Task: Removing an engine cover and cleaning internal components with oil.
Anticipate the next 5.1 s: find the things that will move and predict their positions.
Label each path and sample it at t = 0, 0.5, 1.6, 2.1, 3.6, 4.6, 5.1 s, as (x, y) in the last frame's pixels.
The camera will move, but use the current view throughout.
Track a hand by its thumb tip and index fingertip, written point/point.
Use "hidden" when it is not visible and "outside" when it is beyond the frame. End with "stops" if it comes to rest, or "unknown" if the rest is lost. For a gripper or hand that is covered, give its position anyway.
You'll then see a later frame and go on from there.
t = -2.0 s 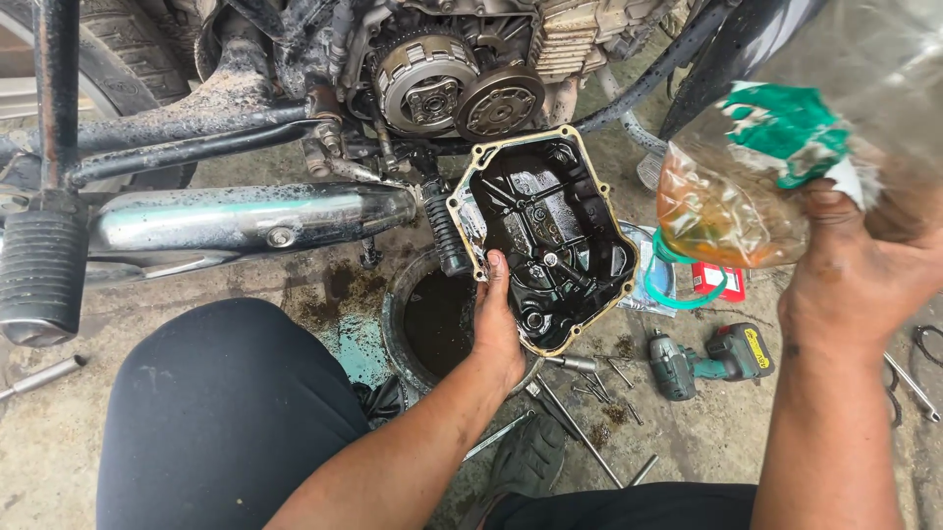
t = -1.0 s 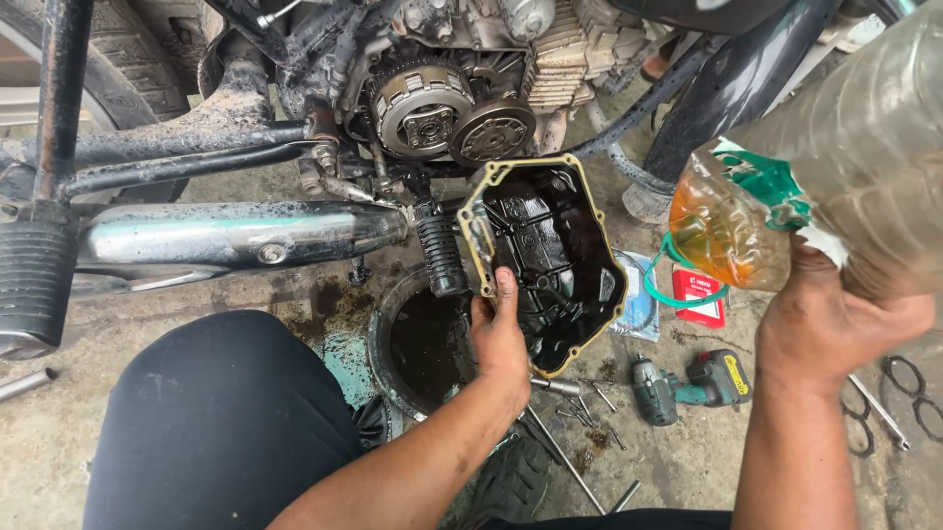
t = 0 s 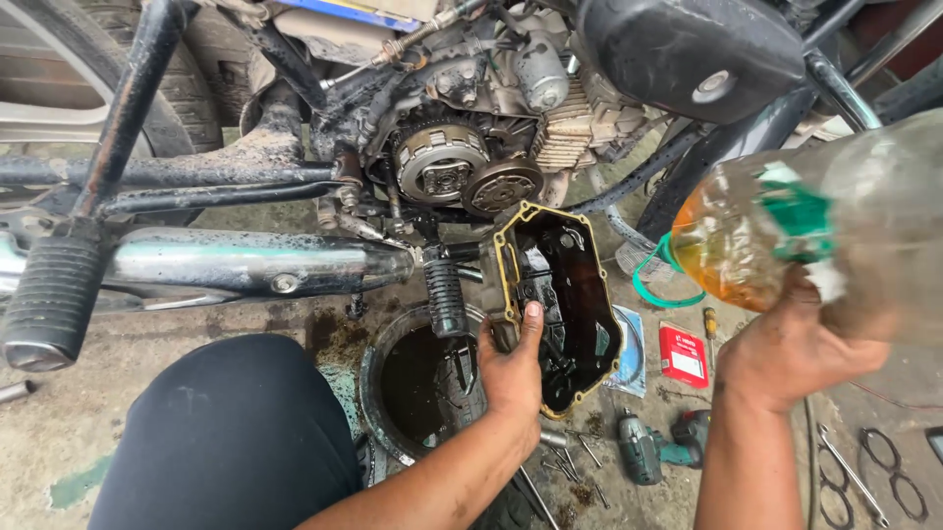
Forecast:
clear plastic bottle with green cap: (818, 228) (814, 185) (827, 190) (836, 191) (878, 220) (803, 155) (746, 365)
left hand: (537, 308)/(502, 313) (532, 312)/(496, 326) (534, 315)/(496, 325) (537, 315)/(496, 326) (532, 314)/(494, 325) (550, 309)/(499, 315) (520, 317)/(507, 317)
right hand: (818, 256)/(863, 234) (842, 214)/(867, 213) (898, 236)/(883, 224) (902, 238)/(892, 225) (935, 249)/(940, 242) (747, 213)/(763, 197) (731, 364)/(715, 358)

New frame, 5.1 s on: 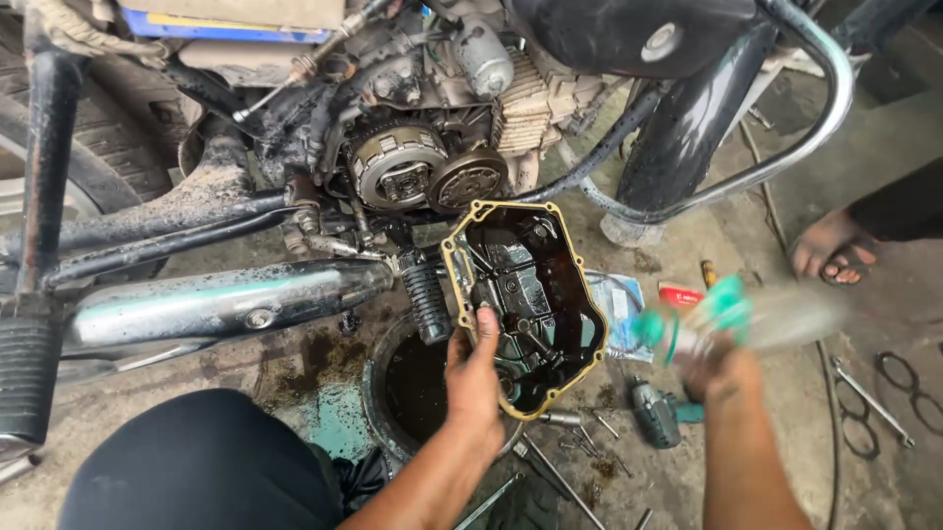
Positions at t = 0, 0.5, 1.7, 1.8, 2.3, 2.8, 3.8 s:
engine clutch cover with yellow gasket: (525, 306) (582, 311) (552, 226) (549, 232) (576, 249) (590, 248) (603, 268)
left hand: (487, 315)/(480, 314) (507, 334)/(531, 325) (424, 293)/(507, 272) (427, 293)/(512, 271) (450, 292)/(518, 264) (463, 293)/(536, 256) (468, 295)/(524, 258)
right hand: (721, 321)/(705, 317) (707, 307)/(633, 303) (454, 379)/(520, 297) (437, 378)/(512, 289) (473, 349)/(555, 283) (471, 320)/(543, 275) (489, 376)/(509, 261)

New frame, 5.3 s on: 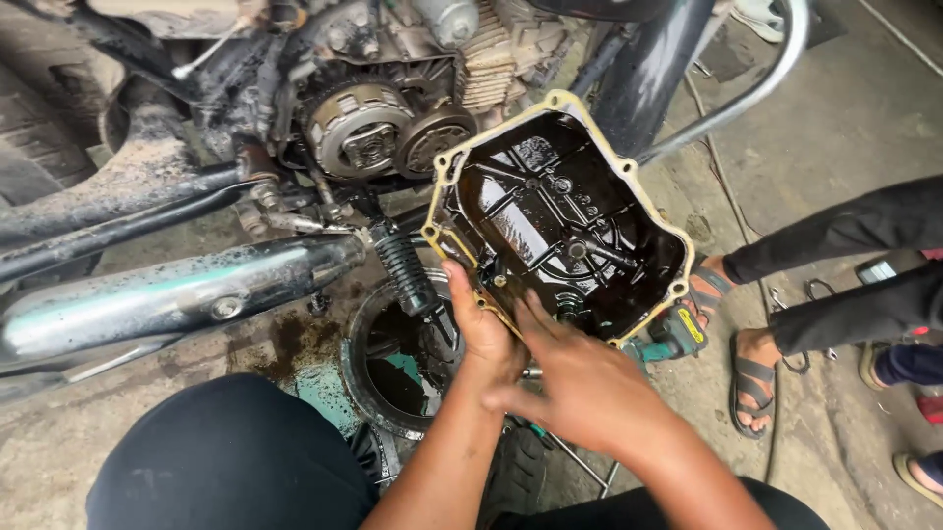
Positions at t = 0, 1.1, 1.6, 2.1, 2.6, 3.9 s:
engine clutch cover with yellow gasket: (560, 221) (527, 201) (526, 197) (531, 202) (535, 206) (547, 209)
left hand: (443, 264)/(497, 243) (443, 261)/(484, 230) (449, 264)/(482, 230) (448, 265)/(487, 230) (460, 270)/(474, 226) (472, 267)/(479, 217)
right hand: (485, 396)/(525, 289) (595, 358)/(533, 293) (594, 351)/(535, 281) (570, 372)/(530, 277) (571, 367)/(523, 282) (566, 374)/(552, 266)

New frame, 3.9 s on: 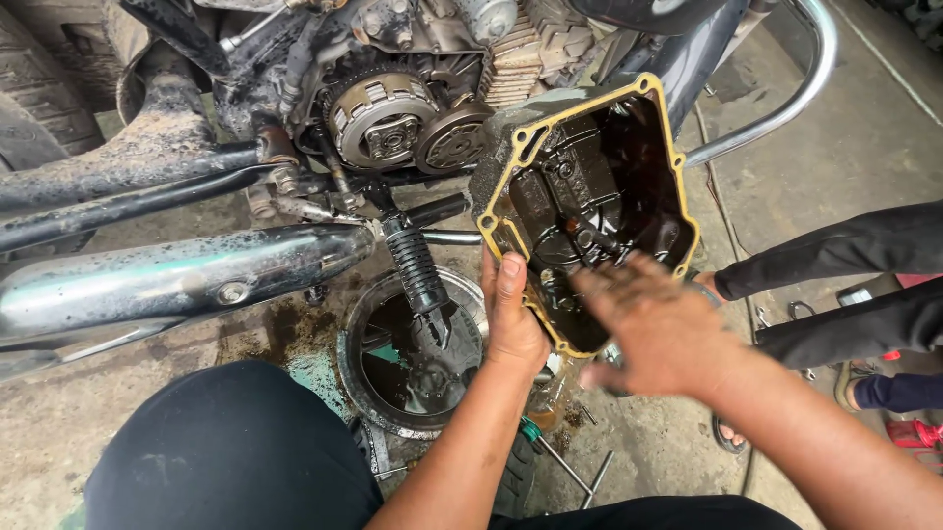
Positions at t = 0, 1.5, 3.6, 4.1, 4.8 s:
engine clutch cover with yellow gasket: (586, 209) (630, 257) (488, 260) (542, 259) (515, 212)
left hand: (507, 260)/(512, 211) (564, 265)/(556, 219) (364, 247)/(382, 197) (387, 229)/(436, 202) (395, 254)/(427, 203)
right hand: (585, 378)/(579, 268) (660, 339)/(668, 216) unknown

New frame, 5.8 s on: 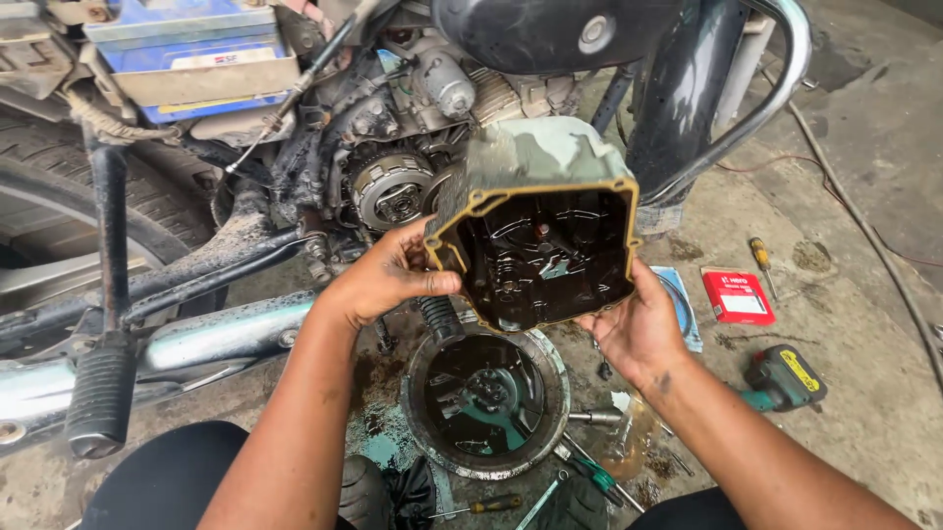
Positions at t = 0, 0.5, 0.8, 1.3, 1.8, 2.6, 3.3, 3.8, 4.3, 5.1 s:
engine clutch cover with yellow gasket: (533, 228) (542, 221) (547, 218) (555, 214) (520, 223) (478, 261) (440, 270) (438, 265) (445, 276) (454, 306)
left hand: (461, 285)/(467, 240) (460, 299)/(470, 219) (460, 307)/(471, 221) (459, 311)/(473, 216) (447, 305)/(452, 228) (390, 243)/(415, 244) (403, 238)/(363, 210) (381, 228)/(363, 223) (348, 211)/(359, 231) unknown
right hand: (628, 256)/(589, 248) (643, 254)/(605, 247) (648, 253)/(612, 241) (662, 250)/(623, 234) (620, 246)/(586, 239) (557, 244)/(534, 249) (528, 245)/(520, 248) (533, 270)/(535, 261) (520, 275)/(524, 270) outside

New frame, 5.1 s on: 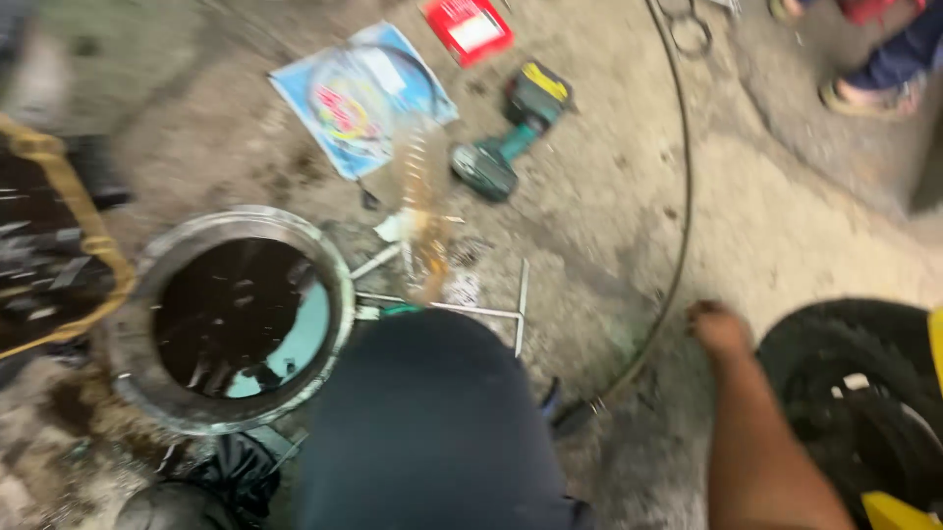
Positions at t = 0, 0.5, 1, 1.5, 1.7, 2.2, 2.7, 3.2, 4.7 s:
clear plastic bottle with green cap: (421, 206) (421, 206) (441, 207) (441, 93) (410, 83) (391, 69) (394, 74) (393, 63) (418, 167)
air blow gun with hose: (567, 412) (584, 373) (609, 316) (620, 283) (632, 266) (614, 254) (615, 252) (617, 249) (615, 266)
right hand: (684, 307)/(687, 305) (600, 414)/(583, 389) (608, 327)/(611, 280) (595, 315)/(617, 248) (603, 293)/(628, 236) (584, 280)/(611, 239) (589, 279)/(611, 234) (593, 275)/(617, 241) (593, 288)/(618, 248)

